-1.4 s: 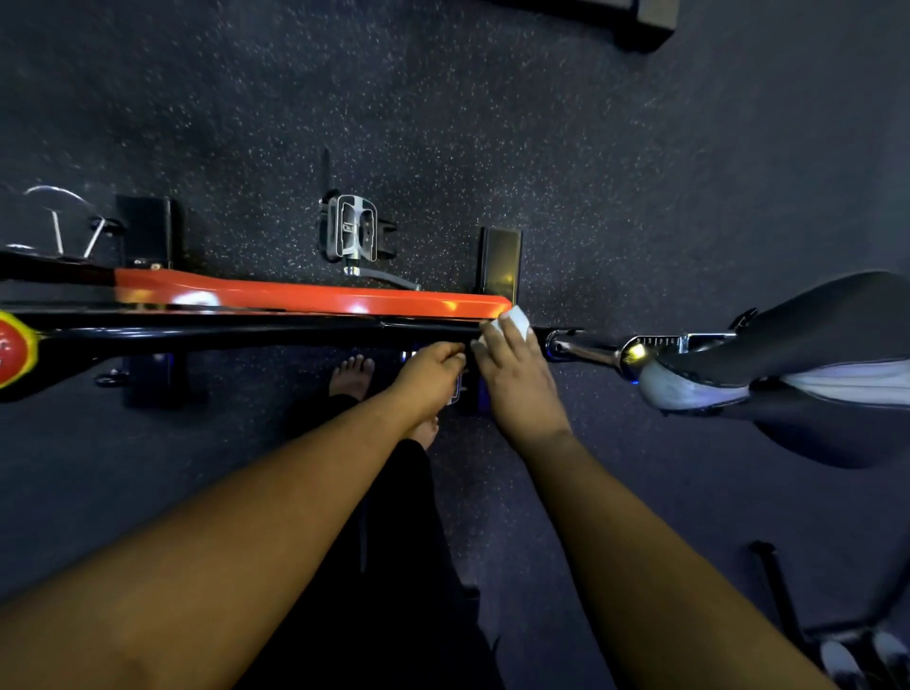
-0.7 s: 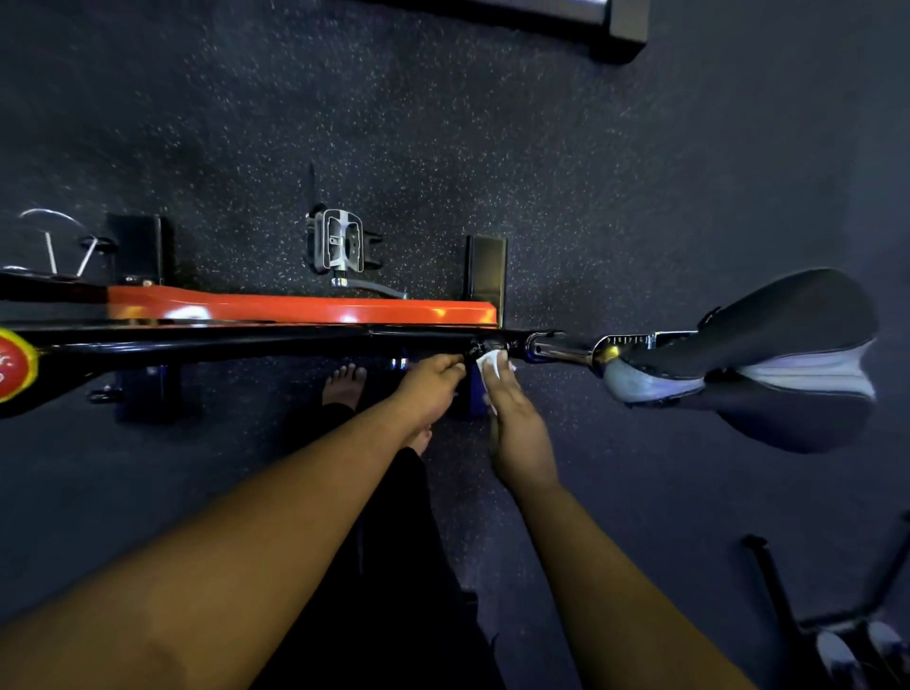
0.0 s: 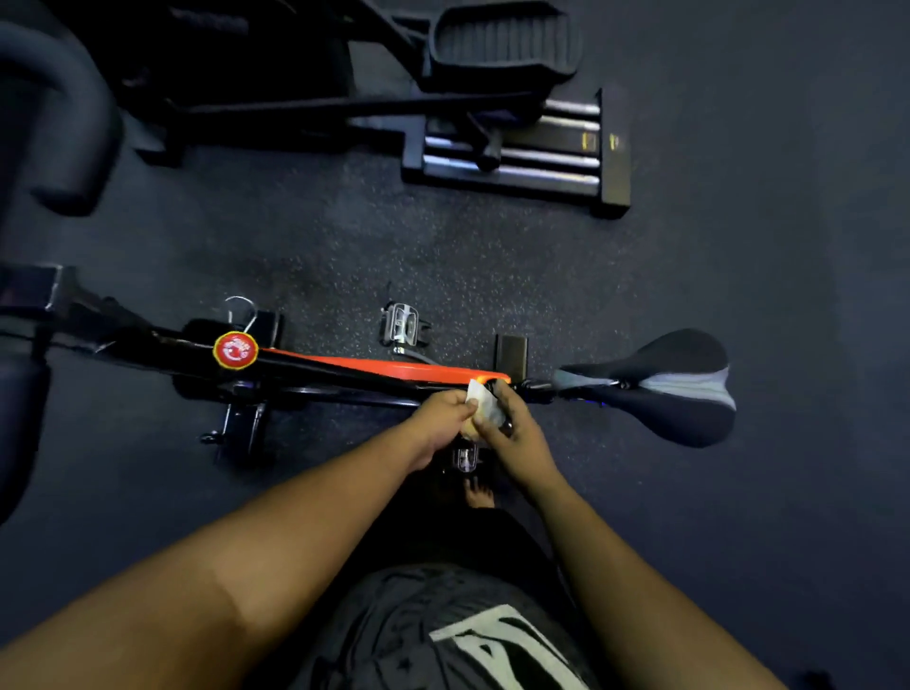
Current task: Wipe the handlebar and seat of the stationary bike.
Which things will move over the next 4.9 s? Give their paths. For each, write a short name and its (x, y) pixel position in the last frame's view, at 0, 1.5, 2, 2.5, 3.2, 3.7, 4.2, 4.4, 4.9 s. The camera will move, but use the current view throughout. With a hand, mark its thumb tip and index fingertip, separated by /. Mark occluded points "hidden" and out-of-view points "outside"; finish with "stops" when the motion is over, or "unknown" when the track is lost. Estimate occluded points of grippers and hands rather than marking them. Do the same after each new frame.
white folded wipe: (485, 404) outside outside outside outside outside outside outside outside
left hand: (474, 410)/(489, 416) outside outside outside outside outside outside outside outside
right hand: (476, 420)/(498, 387) outside outside outside unknown

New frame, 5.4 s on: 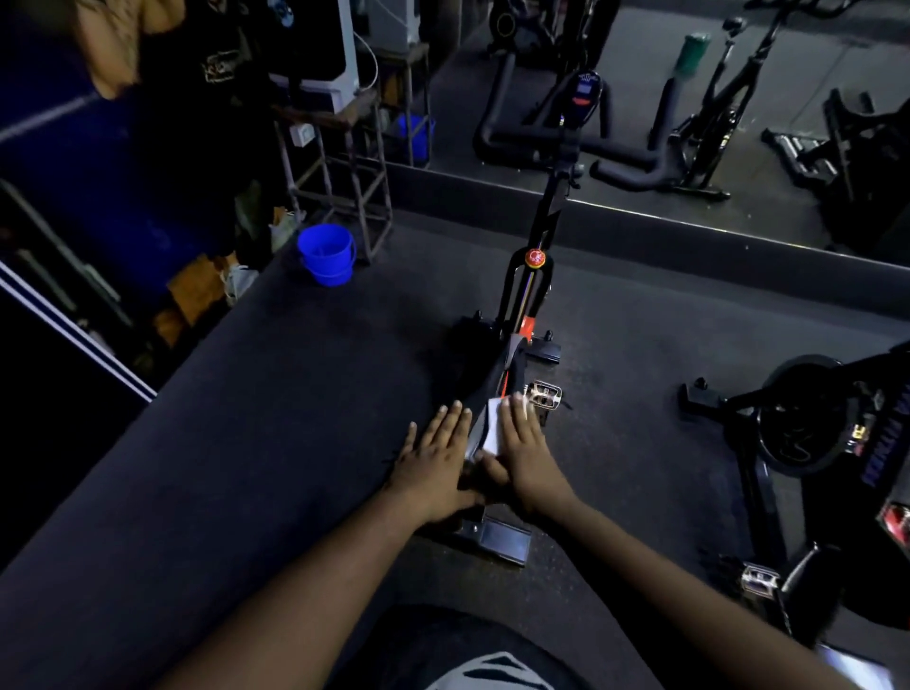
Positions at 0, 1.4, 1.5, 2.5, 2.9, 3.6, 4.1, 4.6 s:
white folded wipe: (499, 424) (472, 417) (456, 442) (494, 473) (508, 446) (513, 374) (511, 344) (480, 403)
left hand: (484, 489)/(464, 405) (442, 496)/(425, 422) (434, 498)/(416, 420) (462, 485)/(452, 410) (487, 462)/(481, 397) (495, 445)/(480, 391) (494, 444)/(476, 391) (487, 472)/(458, 381)
right hand: (476, 452)/(508, 401) (419, 473)/(453, 402) (409, 504)/(441, 440) (455, 515)/(490, 448) (475, 474)/(520, 421) (479, 404)/(520, 352) (485, 378)/(510, 319) (459, 448)/(471, 382)

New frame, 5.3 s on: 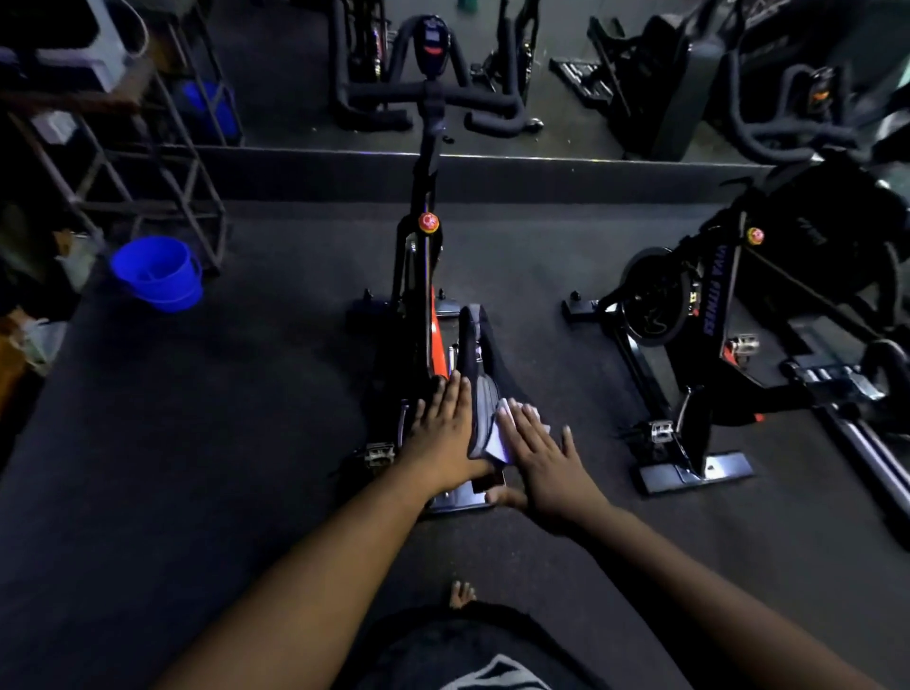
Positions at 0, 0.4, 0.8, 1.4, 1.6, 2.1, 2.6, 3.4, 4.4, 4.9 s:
white folded wipe: (506, 435) (515, 412) (512, 432) (388, 382) (378, 390) (397, 363) (452, 358) (435, 383) stops
left hand: (498, 463)/(461, 376) (505, 463)/(461, 377) (490, 443)/(461, 379) (374, 385)/(379, 389) (368, 380)/(372, 385) (387, 355)/(392, 350) (417, 360)/(419, 363) (412, 381)/(437, 363) (415, 414)/(438, 420) (420, 398)/(445, 385)
right hand: (482, 495)/(504, 408) (488, 462)/(518, 386) (498, 455)/(502, 395) (373, 384)/(405, 359) (375, 382)/(417, 362) (398, 356)/(402, 361) (454, 362)/(454, 351) (425, 390)/(442, 384) (428, 379)/(438, 379) (429, 388)/(439, 382)

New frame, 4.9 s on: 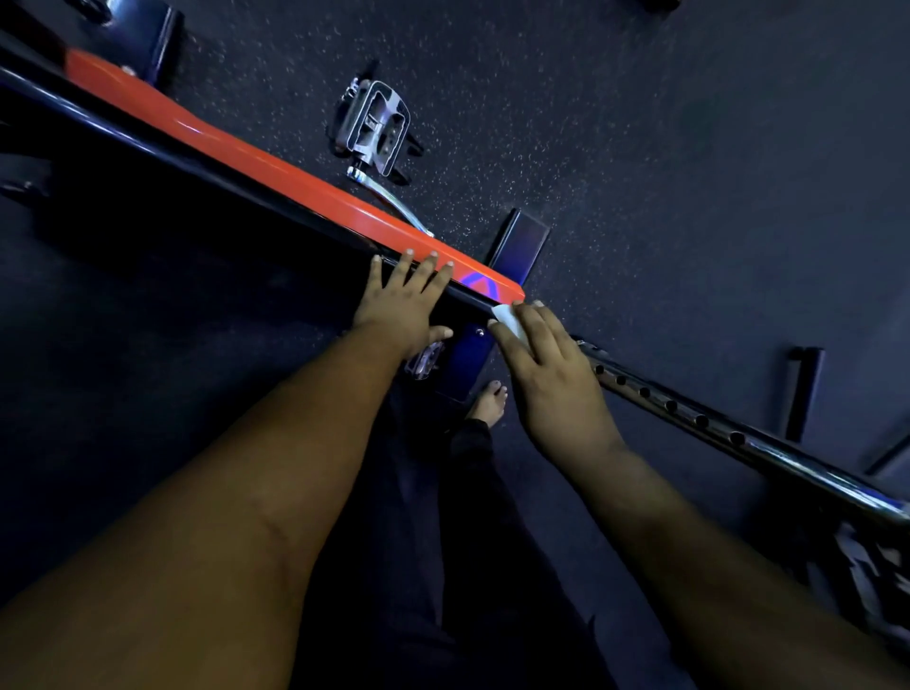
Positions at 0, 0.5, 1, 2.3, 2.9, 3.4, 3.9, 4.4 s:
white folded wipe: (509, 322) (522, 339) (502, 334) (508, 381) outside outside hidden hidden
left hand: (452, 325)/(444, 256) (468, 328)/(446, 259) (460, 348)/(446, 278) (471, 389)/(459, 316) outside outside unknown
right hand: (526, 368)/(507, 322) (513, 394)/(484, 365) (572, 305)/(528, 332) (534, 411)/(511, 360) outside outside unknown

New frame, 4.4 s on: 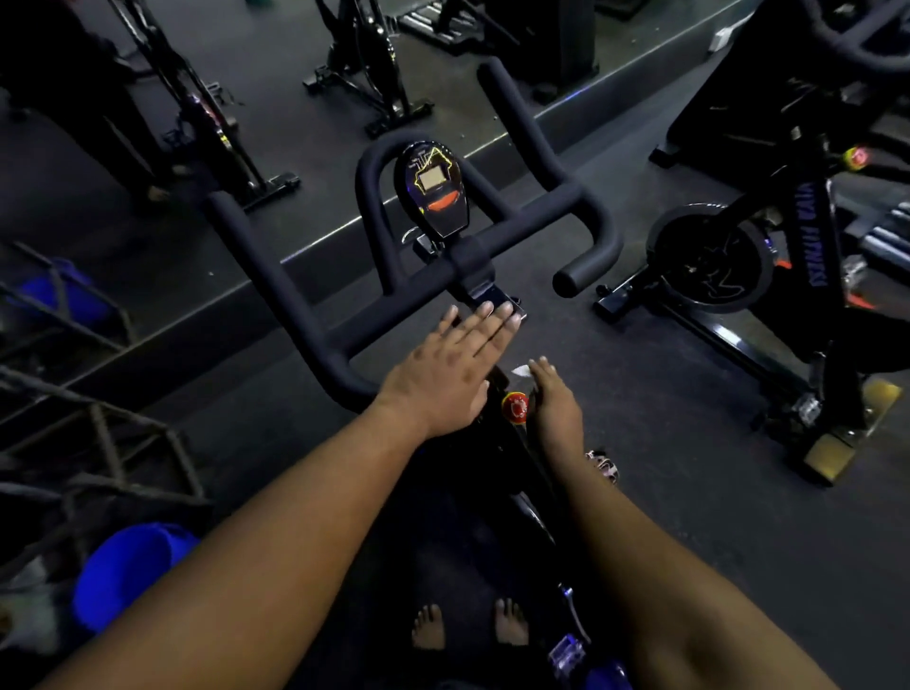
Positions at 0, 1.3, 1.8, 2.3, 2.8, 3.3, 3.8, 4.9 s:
white folded wipe: (523, 373) (523, 396) (521, 396) (535, 428) (523, 414) (504, 418) (444, 377) (440, 336)
left hand: (485, 384)/(509, 316) (492, 371)/(502, 304) (493, 371)/(501, 305) (492, 371)/(501, 306) (497, 380)/(502, 311) (487, 415)/(474, 366) (386, 391)/(389, 367) (361, 407)/(352, 322)
right hand: (536, 386)/(533, 360) (529, 434)/(524, 391) (520, 425)/(512, 388) (540, 468)/(522, 433) (534, 401)/(532, 392) (509, 415)/(505, 404) (466, 368)/(450, 369) (423, 361)/(435, 337)

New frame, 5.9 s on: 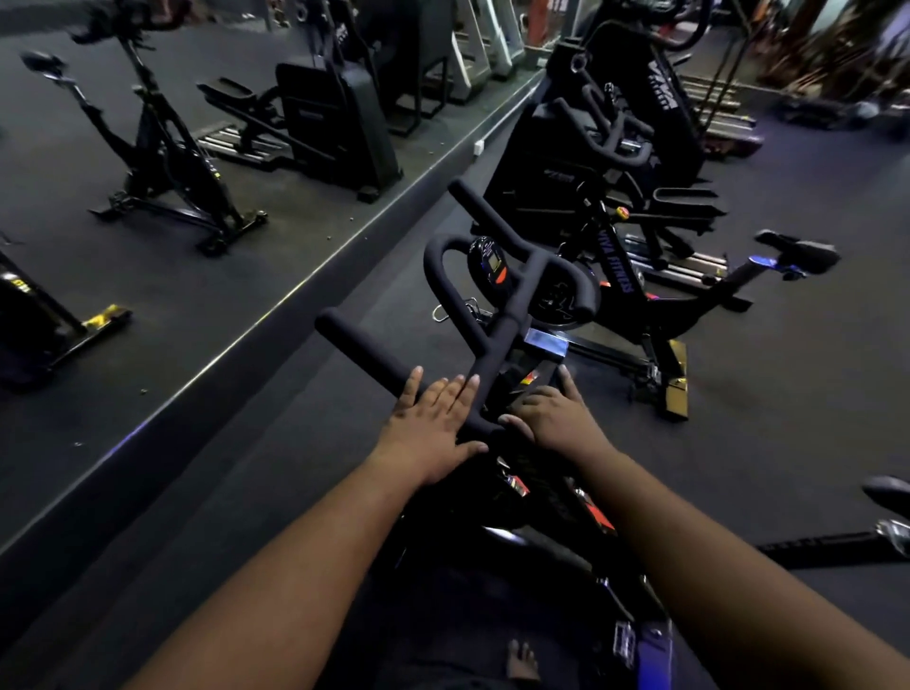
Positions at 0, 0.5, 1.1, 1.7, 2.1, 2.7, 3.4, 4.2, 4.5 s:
white folded wipe: (554, 376) (561, 378) (553, 402) (571, 415) (587, 404) (474, 384) (469, 395) (468, 390) (464, 384)
left hand: (486, 436)/(471, 370) (487, 437)/(472, 370) (486, 436)/(468, 371) (491, 437)/(470, 369) (491, 439)/(470, 370) (454, 431)/(427, 354) stops
right hand: (503, 410)/(519, 424) (520, 426)/(528, 386) (524, 460)/(542, 400) (551, 419)/(539, 420) (580, 407)/(571, 393) (471, 408)/(462, 372) (451, 456)/(454, 401) (462, 419)/(450, 383) (476, 417)/(450, 385)

